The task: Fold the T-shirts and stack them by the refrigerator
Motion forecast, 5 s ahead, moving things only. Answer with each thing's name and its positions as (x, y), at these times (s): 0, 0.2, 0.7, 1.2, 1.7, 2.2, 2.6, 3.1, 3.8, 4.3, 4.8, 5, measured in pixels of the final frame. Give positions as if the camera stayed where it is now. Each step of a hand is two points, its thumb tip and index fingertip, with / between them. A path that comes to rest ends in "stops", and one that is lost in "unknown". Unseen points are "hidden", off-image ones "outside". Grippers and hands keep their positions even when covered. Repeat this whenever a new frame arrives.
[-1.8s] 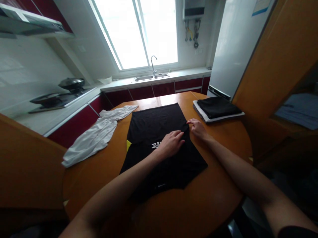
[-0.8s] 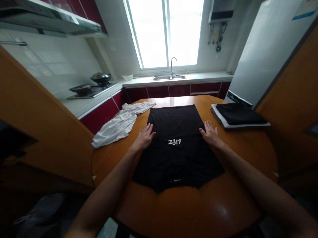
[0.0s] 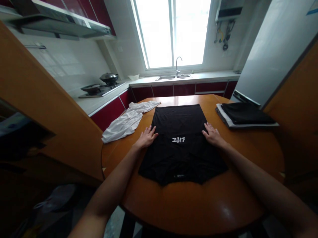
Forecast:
left hand: (157, 133)/(154, 126) (157, 129)/(156, 123) (164, 136)/(165, 128) unknown
right hand: (204, 130)/(205, 124) (213, 124)/(213, 119) (202, 131)/(199, 123) (187, 147)/(185, 137) (206, 130)/(202, 125) (223, 168)/(217, 162) (221, 172)/(214, 167) (235, 163)/(230, 161) (226, 171)/(220, 168) (224, 170)/(220, 171) (223, 159)/(220, 160) (219, 145)/(217, 147)

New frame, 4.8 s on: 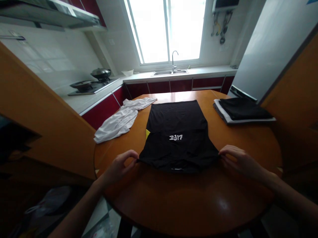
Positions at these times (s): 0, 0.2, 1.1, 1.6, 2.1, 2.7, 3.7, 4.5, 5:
black printed T-shirt: (177, 137) (176, 132) (176, 124) (175, 122) (176, 121) (175, 118) (177, 136) (178, 140) (178, 141)
left hand: (136, 159)/(138, 160) (140, 143)/(139, 143) (148, 124)/(148, 124) (151, 118)/(150, 118) (151, 117)/(150, 117) (147, 127)/(146, 133) (142, 161)/(142, 161) (141, 162)/(137, 163) (154, 134)/(155, 133)
right hand: (222, 156)/(219, 157) (218, 142)/(216, 144) (203, 122)/(204, 124) (196, 115)/(198, 115) (197, 114)/(197, 114) (203, 123)/(207, 129) (216, 152)/(216, 157) (218, 152)/(220, 157) (197, 130)/(197, 132)

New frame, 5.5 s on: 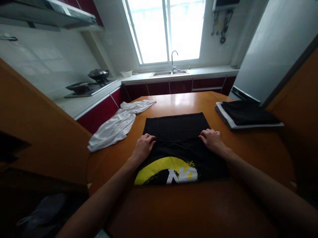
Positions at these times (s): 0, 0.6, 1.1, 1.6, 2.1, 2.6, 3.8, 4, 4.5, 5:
left hand: (155, 142)/(157, 140) (170, 164)/(170, 148) (159, 153)/(158, 142) (144, 144)/(144, 144) (144, 144)/(143, 146) (166, 159)/(167, 147) (150, 190)/(159, 171) (170, 177)/(173, 156) (178, 179)/(179, 156) (165, 174)/(169, 153)
right hand: (200, 136)/(201, 137) (193, 155)/(193, 141) (208, 146)/(207, 137) (213, 142)/(213, 142) (216, 139)/(216, 141) (194, 155)/(192, 142) (214, 182)/(204, 163) (199, 175)/(191, 157) (192, 166)/(190, 148) (203, 163)/(198, 147)

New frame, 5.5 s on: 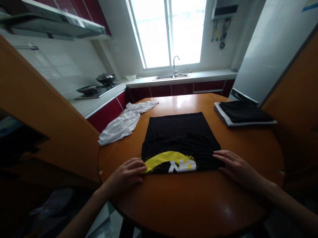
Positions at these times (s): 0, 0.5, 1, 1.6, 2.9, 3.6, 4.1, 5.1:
black printed T-shirt: (179, 142) (179, 142) (179, 142) (181, 160) (178, 147) stops
left hand: (142, 177)/(149, 170) (140, 170)/(151, 169) (139, 168)/(145, 169) (129, 161)/(133, 159) (150, 137)/(151, 137) (176, 148)/(174, 138) (178, 139)/(178, 131) (185, 150)/(187, 140)
right hand: (221, 166)/(212, 157) (224, 162)/(212, 161) (225, 164)/(219, 164) (236, 153)/(232, 152) (200, 128)/(200, 128) (184, 143)/(184, 133) (180, 137)/(181, 129) (188, 146)/(187, 137)

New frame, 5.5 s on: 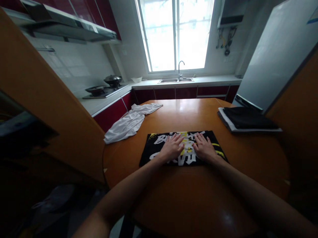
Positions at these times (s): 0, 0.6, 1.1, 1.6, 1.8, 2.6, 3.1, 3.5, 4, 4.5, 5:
left hand: (183, 145)/(184, 138) (160, 135)/(160, 130) (141, 167)/(139, 169) (139, 164)/(138, 166) (142, 155)/(141, 155) (185, 141)/(181, 132) (186, 139)/(182, 131) (196, 149)/(193, 138) (168, 135)/(167, 129) (142, 144)/(139, 139) (149, 147)/(147, 144)

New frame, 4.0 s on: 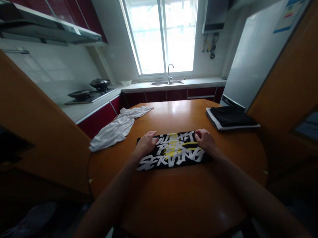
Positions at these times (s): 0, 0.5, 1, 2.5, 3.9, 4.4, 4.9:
black printed T-shirt: (172, 149) (172, 149) (171, 151) (188, 147) (192, 146) stops
left hand: (158, 139)/(157, 133) (131, 150)/(128, 145) (139, 152)/(137, 149) (190, 136)/(190, 132) (185, 146)/(186, 140) stops
right hand: (196, 134)/(195, 134) (173, 157)/(168, 152) (169, 163)/(166, 160) (193, 128)/(188, 134) (200, 135)/(199, 131) stops

